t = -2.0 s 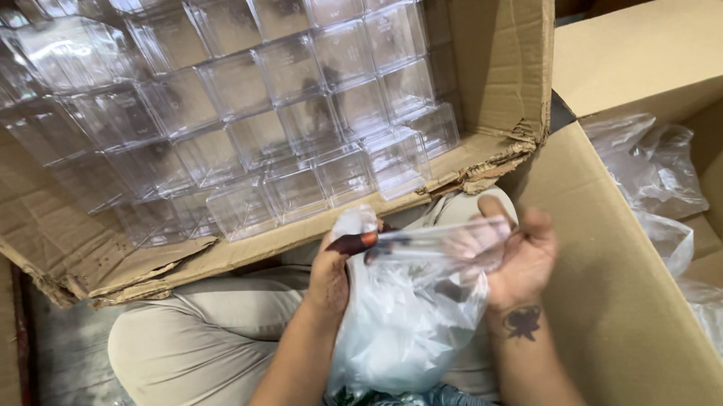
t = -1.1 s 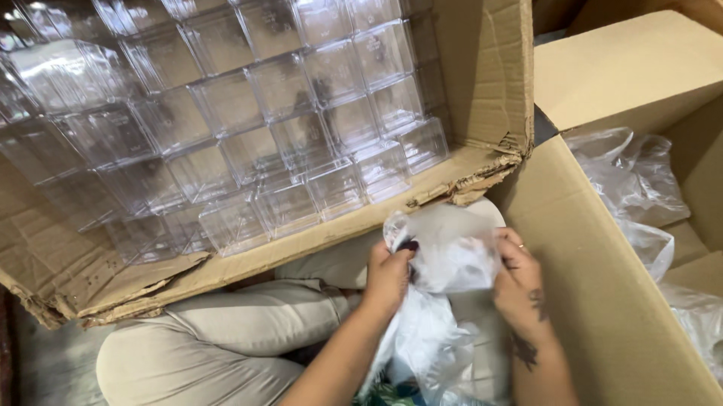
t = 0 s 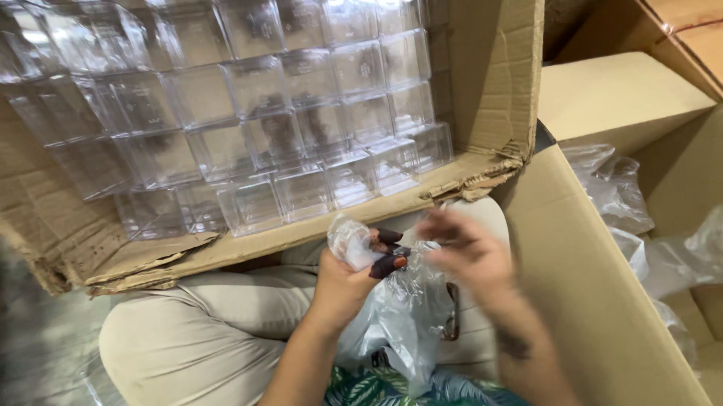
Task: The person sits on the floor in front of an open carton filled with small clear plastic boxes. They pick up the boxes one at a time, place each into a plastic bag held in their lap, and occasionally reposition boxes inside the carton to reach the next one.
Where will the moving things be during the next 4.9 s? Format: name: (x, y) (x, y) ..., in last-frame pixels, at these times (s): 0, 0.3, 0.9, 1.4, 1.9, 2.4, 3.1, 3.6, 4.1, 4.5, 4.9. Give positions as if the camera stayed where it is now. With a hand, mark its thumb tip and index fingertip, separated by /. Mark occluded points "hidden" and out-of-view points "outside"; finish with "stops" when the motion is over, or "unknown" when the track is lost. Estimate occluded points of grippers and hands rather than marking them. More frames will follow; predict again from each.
bunch of thin plastic bags: (395, 316) (339, 305) (340, 313) (323, 326) (320, 311) (329, 312) (62, 141) (116, 185) (222, 300) (298, 280) (316, 303)
clear plastic box: (107, 36) (107, 36) (107, 36) (107, 36) (107, 36) (107, 36) (108, 53) (196, 81) (305, 197) stops
clear plastic box: (32, 45) (32, 45) (32, 45) (32, 45) (32, 45) (32, 45) (44, 57) (115, 86) (242, 210) stops
left hand: (395, 260)/(385, 239) (341, 251)/(340, 238) (302, 262)/(309, 266) (316, 270)/(300, 265) (325, 259)/(324, 251) (321, 258)/(322, 268) (20, 33)/outside (71, 101)/(60, 95) (225, 242)/(217, 239) (330, 304)/(315, 280) (321, 286)/(302, 273)
right hand: (447, 245)/(445, 217) (374, 250)/(374, 234) (361, 235)/(357, 249) (361, 259)/(357, 243) (350, 259)/(349, 243) (349, 258)/(349, 266) (66, 27)/outside (197, 88)/(225, 48) (314, 215)/(331, 173) (343, 286)/(324, 254) (374, 281)/(374, 274)

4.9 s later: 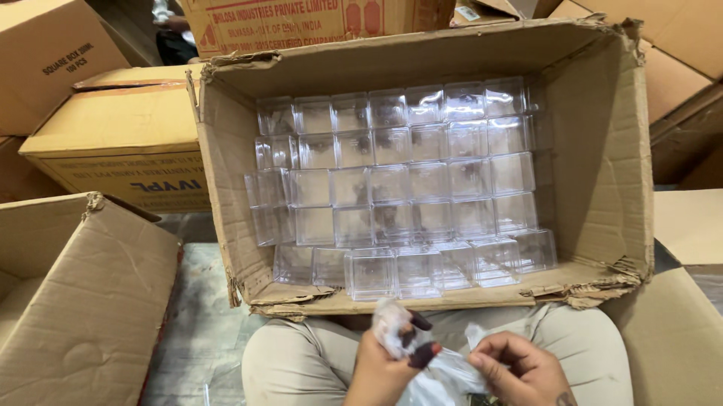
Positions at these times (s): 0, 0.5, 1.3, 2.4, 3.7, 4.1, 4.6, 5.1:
bunch of thin plastic bags: (424, 372) (422, 363) (416, 350) (433, 354) (434, 337) (450, 338) (447, 332) (451, 386)
clear plastic box: (420, 273) (420, 273) (420, 273) (420, 273) (441, 282) (479, 325) (553, 348) hidden
single thin plastic bag: hidden hidden hidden hidden (442, 302) (479, 342) (550, 353) hidden
left hand: (437, 353)/(420, 336) (434, 381)/(438, 352) (418, 346)/(423, 348) (439, 360)/(436, 355) (425, 276)/(425, 264) (455, 318)/(454, 297) (482, 334)/(477, 319) (409, 339)/(406, 282)
right hand: (480, 368)/(480, 360) (466, 370)/(448, 321) (463, 364)/(466, 375) (469, 348)/(471, 361) (463, 277)/(457, 269) (504, 309)/(488, 289) (608, 315)/(597, 315) outside

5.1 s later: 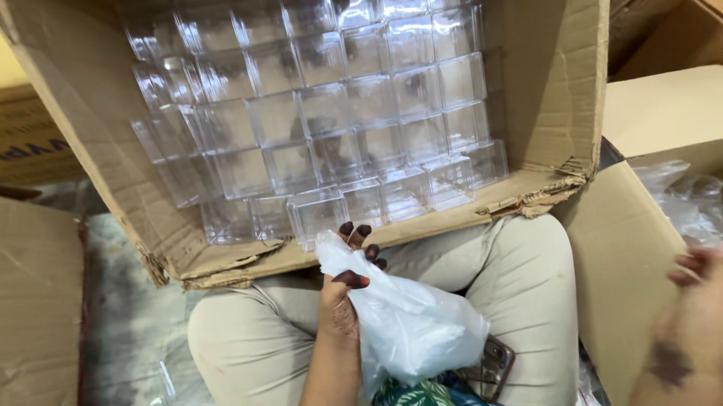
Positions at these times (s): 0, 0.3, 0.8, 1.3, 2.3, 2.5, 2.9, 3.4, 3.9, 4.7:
bunch of thin plastic bags: (407, 321) (392, 318) (417, 342) (414, 321) (406, 305) (410, 310) (407, 309) (410, 320) (407, 320) (408, 332)
left hand: (360, 285)/(351, 225) (382, 298)/(371, 237) (412, 286)/(410, 259) (403, 274)/(396, 262) (405, 268)/(399, 260) (402, 269)/(400, 266) (395, 265)/(395, 271) (414, 277)/(405, 261) (413, 277)/(413, 273) (420, 282)/(417, 265)
right hand: (669, 259)/(684, 256) (427, 345)/(421, 284) (417, 331)/(408, 312) (428, 267)/(428, 267) (440, 256)/(434, 248) (433, 270)/(429, 268) (437, 264)/(438, 256) (436, 276)/(435, 254) (430, 289)/(422, 262) (440, 269)/(434, 263)

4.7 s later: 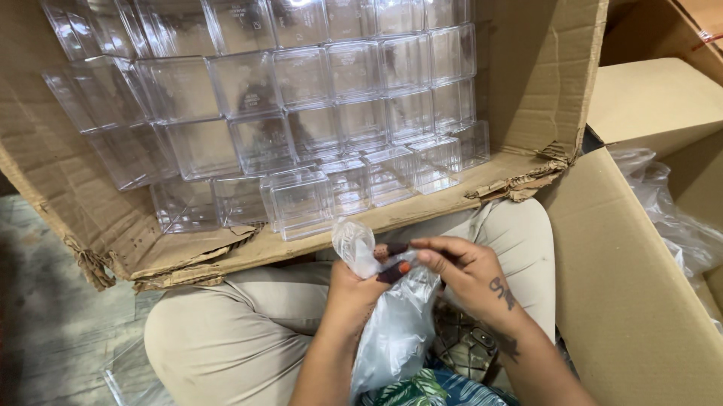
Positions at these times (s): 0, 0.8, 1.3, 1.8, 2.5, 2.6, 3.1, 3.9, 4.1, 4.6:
bunch of thin plastic bags: (393, 321) (391, 347) (308, 275) (361, 312) (467, 345) (471, 351) (475, 371) (397, 288) (412, 285) (426, 357)
clear plastic box: (299, 203) (299, 203) (302, 207) (378, 249) (529, 290) (529, 293) (511, 306) (424, 368) (420, 365) (577, 315)
single thin plastic bag: hidden (404, 291) (317, 227) (380, 273) (516, 311) (517, 317) (510, 330) (407, 360) (402, 356) (526, 295)
left hand: (406, 270)/(402, 252) (357, 274)/(358, 257) (278, 196)/(268, 192) (329, 242)/(322, 214) (481, 257)/(488, 243) (484, 257)/(490, 245) (472, 269)/(484, 252) (403, 237)/(391, 228) (404, 253)/(399, 233) (422, 260)/(447, 255)
right hand: (427, 256)/(418, 249) (443, 221)/(420, 246) (348, 196)/(318, 170) (432, 233)/(417, 215) (587, 292)/(584, 270) (578, 284)/(571, 266) (544, 288)/(521, 272) outside/(432, 327) outside/(417, 319) (476, 303)/(527, 253)

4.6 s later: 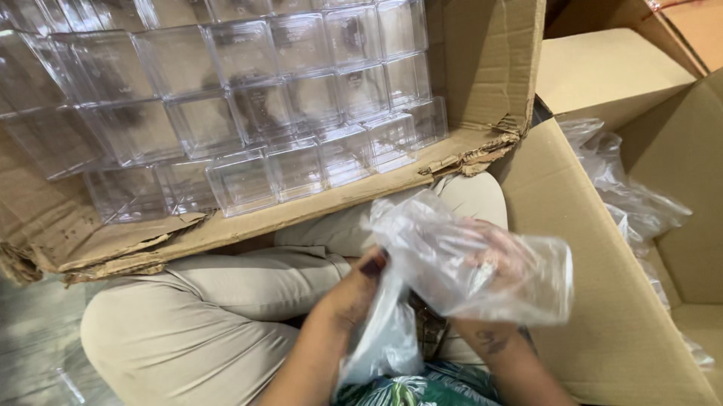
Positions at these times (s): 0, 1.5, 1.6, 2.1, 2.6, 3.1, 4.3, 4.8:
bunch of thin plastic bags: (384, 333) (381, 346) (383, 348) (383, 356) (398, 360) (363, 272) (346, 280) (352, 254)
clear plastic box: (514, 280) (418, 264) (420, 264) (418, 284) (434, 303) (406, 284) (588, 224) hidden
single thin plastic bag: (474, 265) (429, 267) (430, 267) (426, 285) (437, 300) (411, 278) (591, 216) hidden
left hand: (376, 237)/(406, 232) (414, 250)/(431, 244) (415, 251)/(431, 245) (425, 285)/(427, 249) (440, 321)/(451, 273) (417, 281)/(391, 233) (352, 214)/(336, 197) unknown
right hand: (423, 275)/(470, 223) (435, 314)/(447, 225) (434, 314)/(446, 227) (432, 317)/(441, 240) (426, 355)/(444, 248) (464, 258)/(428, 223) (606, 229)/(609, 235) unknown

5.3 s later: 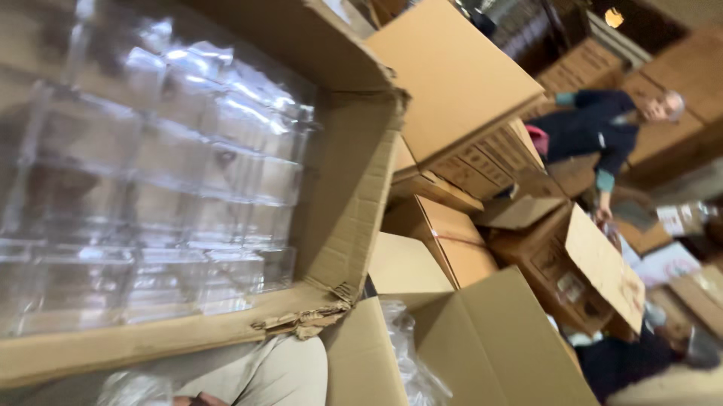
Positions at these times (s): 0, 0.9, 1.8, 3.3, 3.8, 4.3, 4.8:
bunch of thin plastic bags: (136, 389) (98, 334) (109, 350) (57, 282) (90, 320) (74, 388) (73, 401)
left hand: outside/(224, 378) (159, 253)/(148, 241) (117, 280)/(127, 269) (103, 302)/(106, 276) (95, 308)/(99, 279) (112, 277)/(109, 281) (117, 276)/(101, 286)
right hand: outside/(201, 380) (222, 261)/(216, 257) (158, 275)/(154, 281) (135, 276)/(131, 298) (144, 277)/(148, 275) (145, 281)/(139, 296) (142, 279)/(136, 293)

